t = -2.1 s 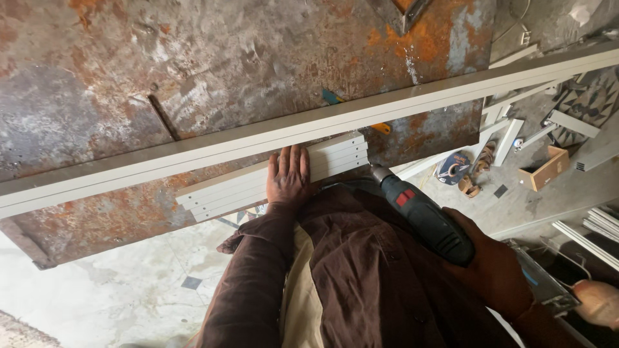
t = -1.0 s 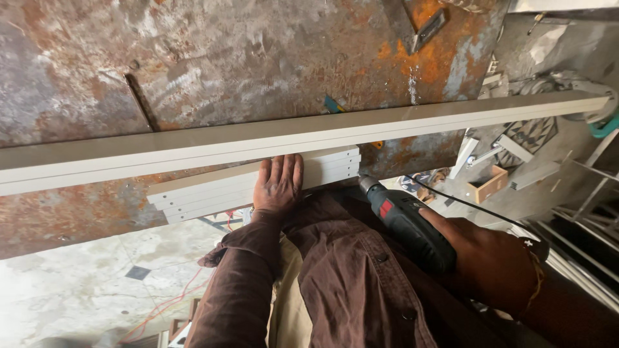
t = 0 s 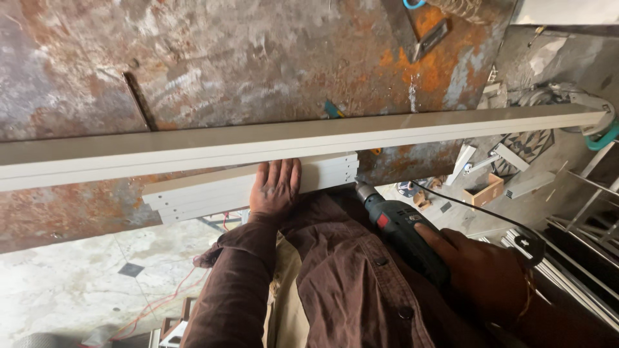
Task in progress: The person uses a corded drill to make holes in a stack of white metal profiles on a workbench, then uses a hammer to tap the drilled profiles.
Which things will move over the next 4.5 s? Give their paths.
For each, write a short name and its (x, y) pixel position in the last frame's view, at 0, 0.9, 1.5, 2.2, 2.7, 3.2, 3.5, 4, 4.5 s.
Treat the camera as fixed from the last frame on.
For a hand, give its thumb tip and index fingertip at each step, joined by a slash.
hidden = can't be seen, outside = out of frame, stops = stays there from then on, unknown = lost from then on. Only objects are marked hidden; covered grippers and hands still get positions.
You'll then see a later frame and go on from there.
dark green corded drill: (401, 232) (402, 229) (419, 231) (412, 225) (412, 223) (410, 223) (410, 222) (409, 225) (402, 224)
right hand: (445, 269)/(417, 219) (446, 264)/(413, 214) (451, 275)/(441, 220) (442, 269)/(434, 211) (441, 268)/(433, 208) (442, 261)/(430, 209) (443, 260)/(431, 208) (434, 258)/(428, 210) (442, 262)/(420, 215)

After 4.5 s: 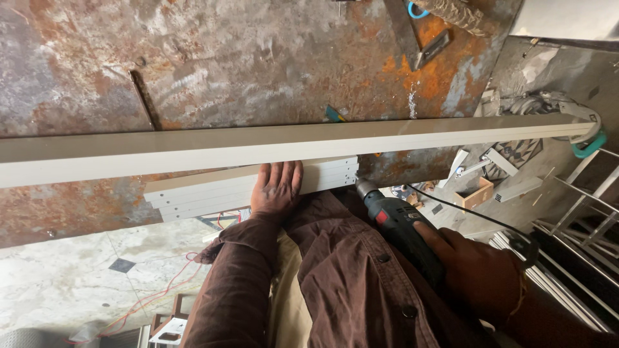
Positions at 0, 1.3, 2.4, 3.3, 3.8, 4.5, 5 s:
dark green corded drill: (400, 230) (411, 227) (406, 225) (418, 237) (411, 221) (409, 219) (405, 218)
right hand: (438, 269)/(418, 222) (442, 269)/(433, 216) (436, 264)/(423, 210) (450, 275)/(438, 225) (434, 268)/(434, 210) (434, 264)/(431, 205) (427, 255)/(424, 205)

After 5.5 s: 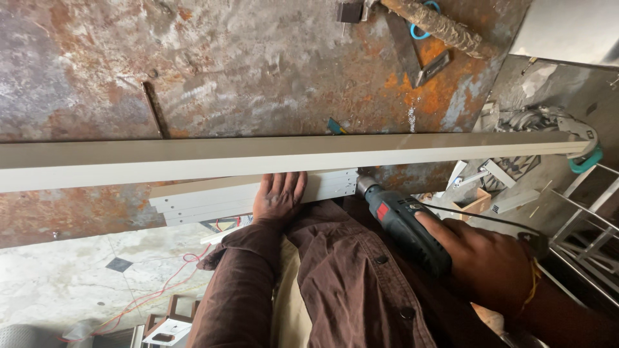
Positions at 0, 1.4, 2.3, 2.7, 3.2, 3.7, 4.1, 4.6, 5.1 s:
dark green corded drill: (403, 224) (407, 292) (420, 268) (413, 269) (411, 264) (408, 259) (405, 255) (433, 275) (412, 252)
stack of short white metal profiles: (255, 197) (273, 174) (225, 219) (166, 229) (218, 181) (239, 191) (247, 181) (240, 177) (265, 176)
left hand: (301, 192)/(302, 167) (295, 191)/(289, 145) (259, 252)/(207, 255) (151, 228)/(157, 209) (220, 172)/(200, 169) (232, 171)/(232, 192) (270, 181)/(210, 179) (273, 187)/(272, 149) (305, 186)/(296, 143)
right hand: (440, 260)/(417, 210) (400, 291)/(398, 287) (414, 270)/(412, 259) (409, 272)/(409, 261) (401, 278)/(401, 267) (404, 263)/(403, 252) (400, 257)/(400, 245) (437, 310)/(454, 282) (405, 287)/(433, 252)

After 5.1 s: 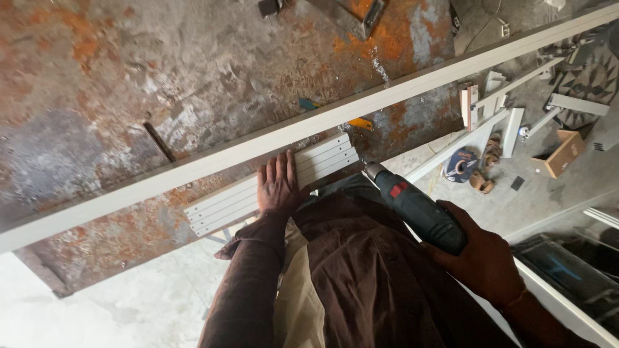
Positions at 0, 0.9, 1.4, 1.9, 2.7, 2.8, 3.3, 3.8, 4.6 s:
dark green corded drill: (418, 208) (417, 198) (412, 194) (406, 193) (404, 190) (405, 193) (412, 193) (415, 186) (412, 181)
left hand: (311, 184)/(287, 148) (307, 178)/(292, 154) stops
right hand: (421, 243)/(441, 202) (425, 234)/(440, 192) (422, 233)/(431, 189) (436, 229)/(421, 179) (449, 218)/(416, 177) (452, 216)/(416, 177) (465, 213)/(424, 172) (457, 221)/(433, 168) (450, 218)/(423, 158)

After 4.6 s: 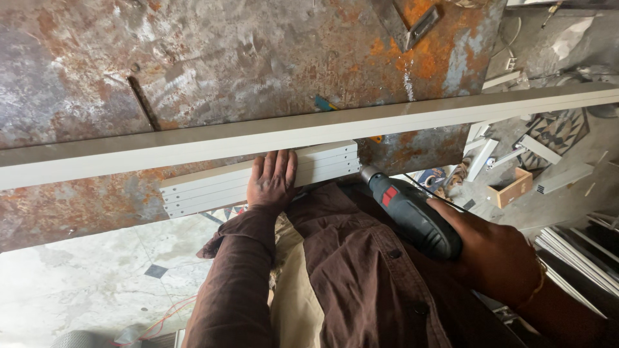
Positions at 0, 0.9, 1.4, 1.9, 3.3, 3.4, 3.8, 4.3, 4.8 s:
dark green corded drill: (412, 213) (404, 215) (414, 212) (412, 210) (405, 206) (403, 210) (402, 206) (392, 199) (411, 200)
left hand: (292, 175)/(290, 150) (295, 178)/(291, 152) (300, 183)/(292, 151) (299, 184)/(292, 150) (294, 178)/(294, 154) (294, 177)/(294, 153) (292, 178)/(293, 152) (292, 176)/(293, 151) (301, 187)/(289, 149)
right hand: (440, 260)/(431, 194) (446, 249)/(418, 199) (440, 257)/(435, 198) (441, 254)/(432, 194) (457, 245)/(417, 192) (457, 244)/(415, 192) (453, 241)/(412, 191) (438, 235)/(404, 185) (440, 246)/(430, 185)

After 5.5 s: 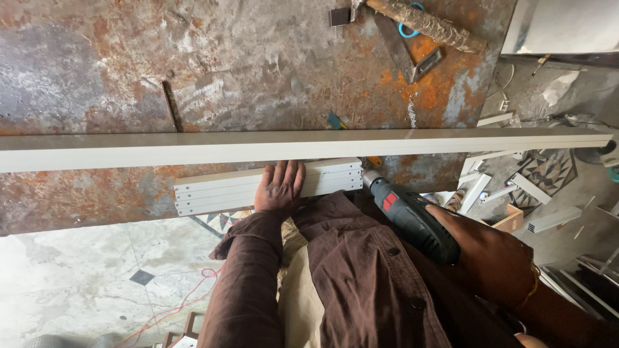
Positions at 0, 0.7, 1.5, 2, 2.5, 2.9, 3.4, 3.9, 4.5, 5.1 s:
dark green corded drill: (411, 215) (410, 211) (400, 200) (459, 233) (412, 342) outside (411, 319) (440, 254) (452, 214) (446, 184)
stack of short white metal profiles: (269, 188) (268, 187) (268, 188) (276, 186) (272, 220) (272, 220) (272, 220) (272, 220) (272, 220) (276, 202)
left hand: (305, 196)/(299, 160) (301, 188)/(300, 161) (301, 186)/(301, 161) (314, 193)/(302, 157) outside/(380, 295) outside outside (412, 277)/(423, 258) (300, 236)/(294, 214) (255, 215)/(255, 176)
right hand: (434, 260)/(430, 200) (440, 253)/(424, 200) (436, 245)/(408, 188) (470, 284)/(492, 225) outside/(450, 308) outside (425, 280)/(442, 243) (451, 253)/(440, 241) (458, 238)/(451, 236) (454, 208)/(460, 200)

